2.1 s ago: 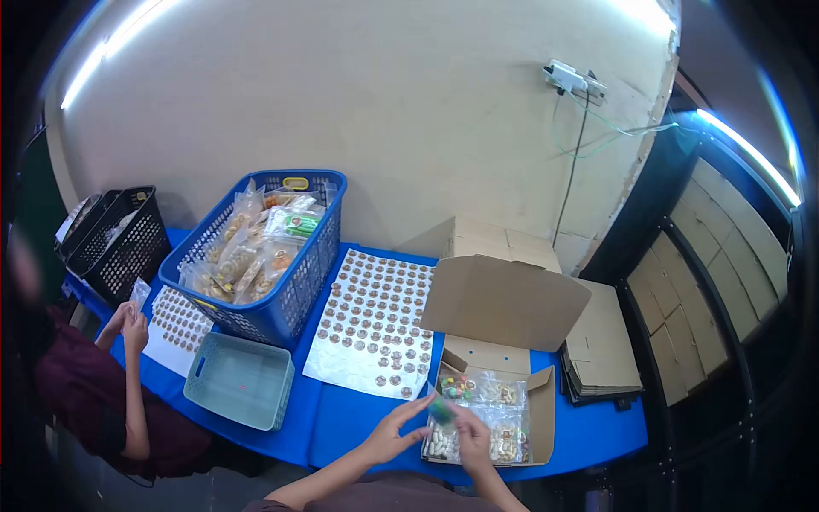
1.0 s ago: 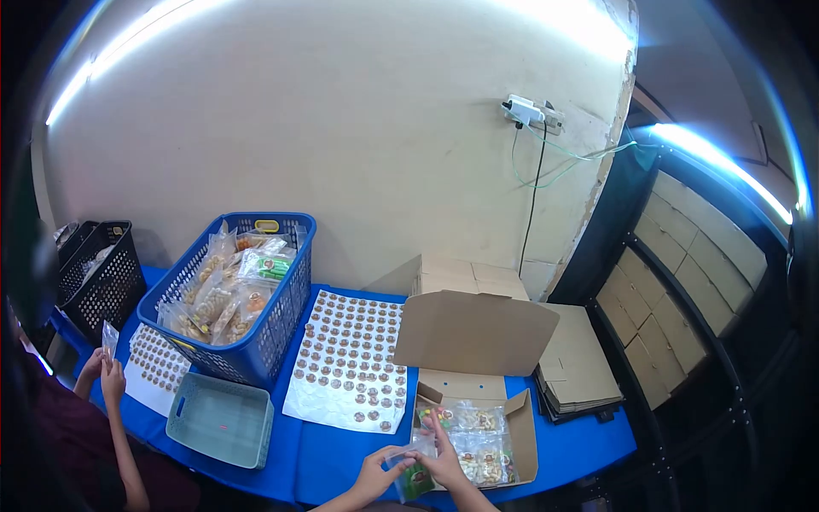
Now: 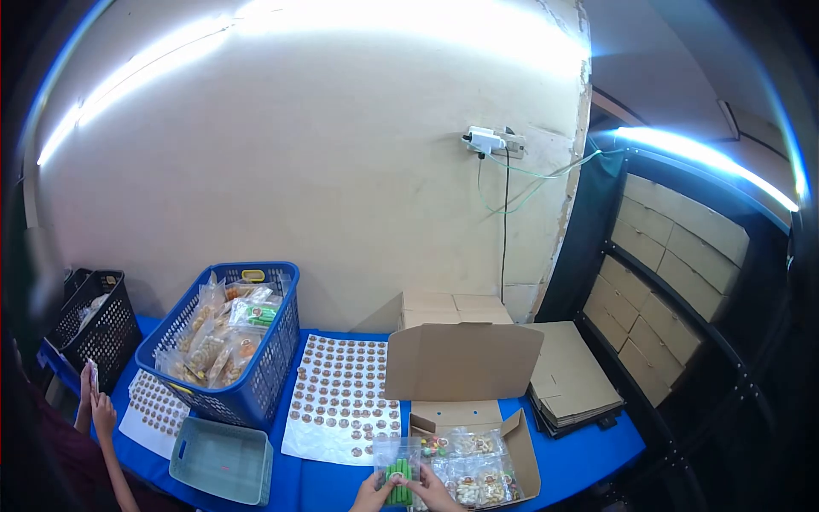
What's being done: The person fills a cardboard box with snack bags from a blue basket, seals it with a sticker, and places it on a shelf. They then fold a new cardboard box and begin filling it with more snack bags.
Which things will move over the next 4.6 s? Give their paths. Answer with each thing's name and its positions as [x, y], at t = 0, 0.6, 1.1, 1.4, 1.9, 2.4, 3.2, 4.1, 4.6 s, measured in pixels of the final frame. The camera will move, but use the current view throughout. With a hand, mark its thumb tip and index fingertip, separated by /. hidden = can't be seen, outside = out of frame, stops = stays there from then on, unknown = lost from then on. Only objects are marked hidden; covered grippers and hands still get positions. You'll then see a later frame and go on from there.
clear bag of green stick snacks: [398, 471] [405, 465] [418, 472] [403, 477] [400, 482] [406, 456] [428, 453] [418, 470] [457, 499]
left hand: [396, 481]/[394, 470] [398, 469]/[396, 456] [417, 490]/[415, 470] [405, 472]/[406, 462] [390, 466]/[389, 455] [414, 480]/[399, 448] [386, 460]/[389, 442] [415, 471]/[416, 467] [440, 488]/[434, 488]
right hand: [410, 477]/[416, 460] [409, 472]/[411, 454] [438, 453]/[431, 451] [417, 471]/[411, 465] [417, 471]/[410, 466] [410, 471]/[407, 449] [449, 439]/[433, 432] [428, 470]/[420, 466] [455, 478]/[452, 482]

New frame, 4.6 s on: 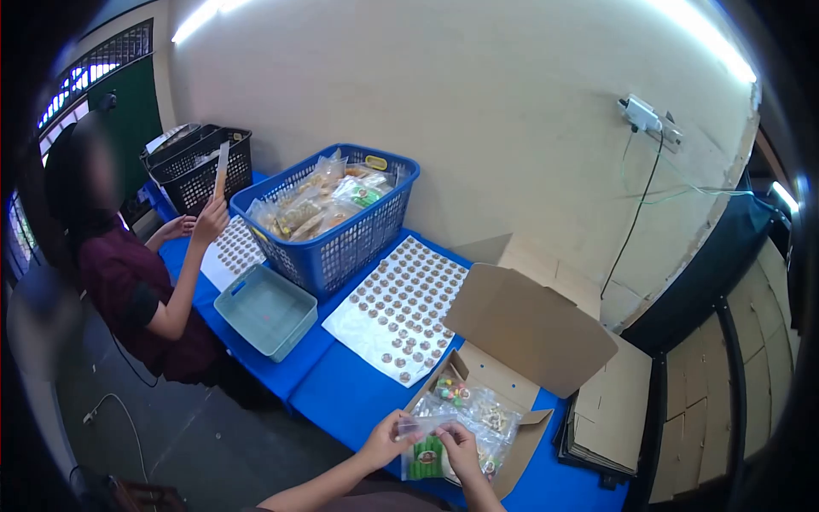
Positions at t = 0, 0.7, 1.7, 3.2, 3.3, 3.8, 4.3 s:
clear bag of green stick snacks: [425, 451] [437, 415] [419, 380] [388, 416] [401, 416] [499, 413] [487, 411]
left hand: [418, 430]/[415, 427] [409, 413]/[415, 385] [365, 366]/[371, 351] [391, 377]/[398, 393] [388, 369]/[400, 385] [324, 309]/[336, 314] [283, 219]/[284, 208]
right hand: [439, 431]/[435, 433] [466, 421]/[462, 407] [447, 375]/[435, 373] [413, 400]/[406, 399] [432, 402]/[426, 400] [506, 439]/[510, 433] [491, 434]/[514, 423]

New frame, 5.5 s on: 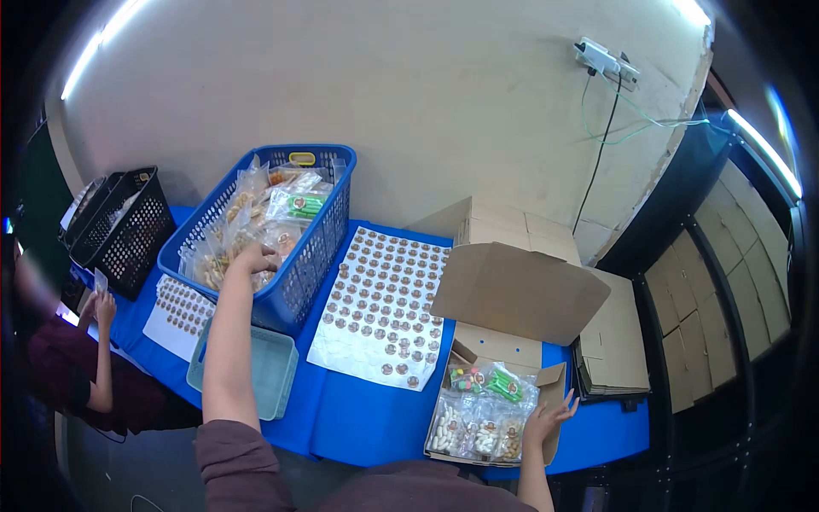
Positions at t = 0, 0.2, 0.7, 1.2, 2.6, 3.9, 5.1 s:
clear bag of orange ball snacks: [283, 239] [283, 243] [265, 216] [451, 383] [440, 417] [436, 410] [444, 409]
left hand: [274, 273]/[272, 253] [268, 285]/[276, 267] [259, 224]/[260, 209] [437, 433]/[440, 427] [435, 430]/[430, 410] [431, 425]/[423, 402] [429, 411]/[430, 396]
right hand: [550, 405]/[575, 397] [546, 409]/[571, 393] [547, 405]/[568, 388] [461, 396]/[458, 383] [447, 431]/[439, 423] [451, 411]/[451, 387] [457, 407]/[457, 387]

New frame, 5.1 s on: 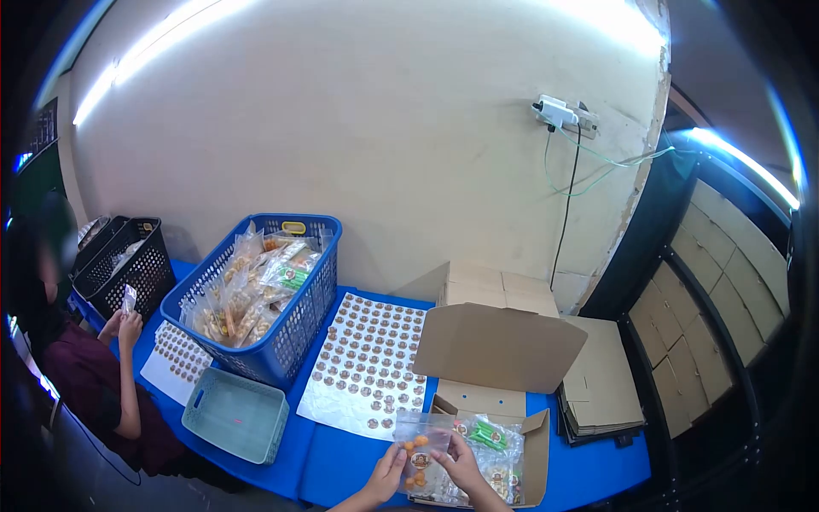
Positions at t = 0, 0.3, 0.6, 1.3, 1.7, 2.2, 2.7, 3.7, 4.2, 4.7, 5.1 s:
clear bag of orange ball snacks: [420, 452] [420, 455] [419, 460] [406, 457] [422, 476] [421, 480] [435, 455] [433, 458] [430, 483] [483, 478] [526, 480]
left hand: [406, 454]/[409, 442] [405, 456]/[408, 448] [408, 459]/[408, 446] [395, 457]/[401, 451] [410, 465]/[416, 453] [414, 453]/[421, 453] [437, 476]/[435, 444] [439, 479]/[427, 439] [426, 466]/[430, 455] [412, 460]/[414, 440] [409, 465]/[402, 437]
right hand: [431, 450]/[432, 433] [419, 460]/[416, 448] [420, 458]/[411, 446] [409, 471]/[403, 446] [441, 450]/[437, 443] [446, 460]/[434, 456] [426, 470]/[439, 442] [434, 458]/[432, 435] [437, 460]/[428, 458] [486, 452]/[482, 452] [534, 461]/[540, 464]

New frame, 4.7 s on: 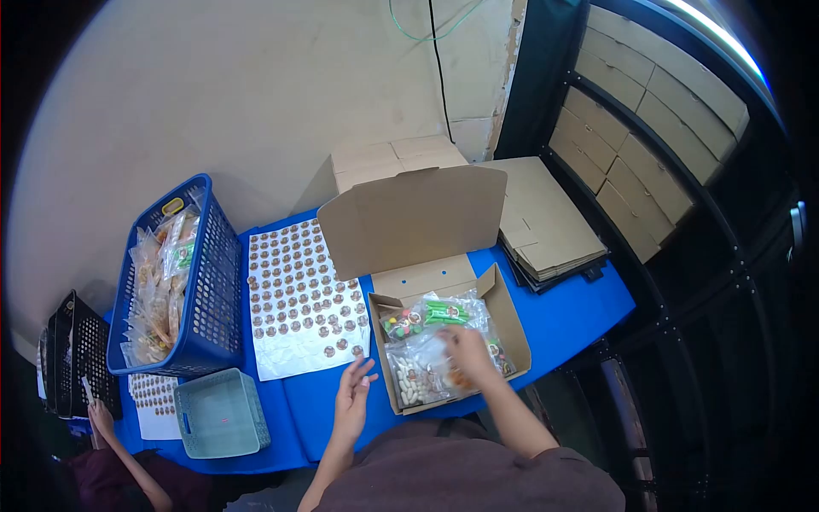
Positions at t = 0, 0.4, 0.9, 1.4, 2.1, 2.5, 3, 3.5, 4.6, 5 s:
clear bag of orange ball snacks: [454, 366] [505, 348] [501, 351] [496, 349] hidden hidden hidden hidden hidden hidden
clear bag of pale yellow snacks: [471, 361] [471, 361] [471, 361] [471, 361] [470, 357] [479, 353] [479, 353] [480, 353] [488, 348] [483, 345]
left hand: [368, 380]/[360, 356] [368, 385]/[348, 358] [369, 388]/[349, 362] [369, 387]/[358, 363] [432, 381]/[431, 363] [443, 393]/[446, 374] [438, 393]/[428, 372] [435, 393]/[422, 374] [438, 398]/[428, 377] [445, 393]/[448, 374]
right hand: [443, 337]/[440, 337] [504, 325]/[512, 325] [490, 322]/[493, 324] [488, 318]/[499, 302] [459, 359]/[474, 353] [483, 352]/[496, 336] [454, 376]/[454, 352] [463, 366]/[471, 343] [444, 371]/[453, 353] [477, 348]/[486, 326]

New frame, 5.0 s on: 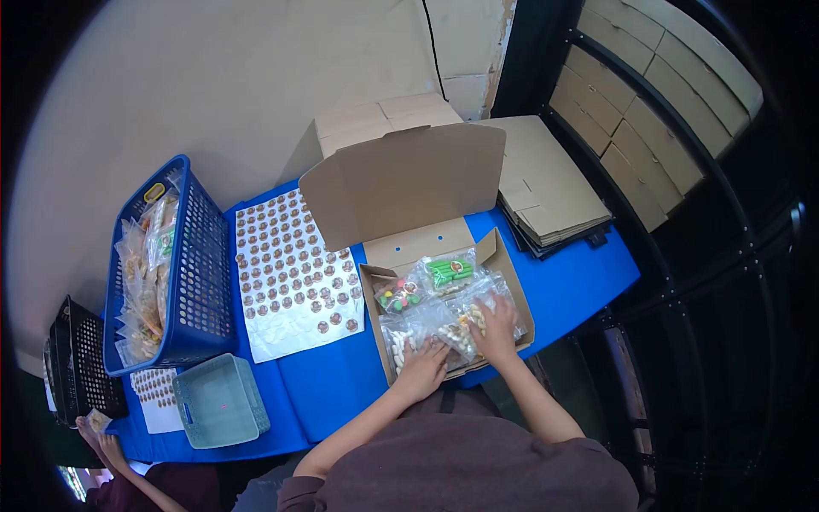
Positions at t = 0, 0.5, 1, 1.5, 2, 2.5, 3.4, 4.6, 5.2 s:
clear bag of green stick snacks: [449, 271] [449, 271] [449, 271] [449, 271] [449, 271] [449, 271] [439, 257] [442, 284] [439, 284]
clear bag of pale yellow snacks: [484, 317] [489, 320] [488, 316] [480, 323] [476, 327] [458, 341] [451, 342] [446, 341] [443, 344]
left hand: [444, 370]/[447, 349] [440, 364]/[446, 337] [429, 372]/[432, 342] [426, 372]/[422, 334] [427, 367]/[434, 350] [428, 368]/[432, 350] [421, 365]/[429, 348] [314, 288]/[306, 259] [183, 321]/[187, 314]
right hand: [477, 321]/[486, 297] [452, 349]/[461, 320] [461, 331]/[467, 312] [444, 366]/[440, 360] [480, 330]/[492, 307] [470, 337]/[476, 315] [450, 296]/[448, 275] [446, 321]/[443, 309] [458, 296]/[449, 285]

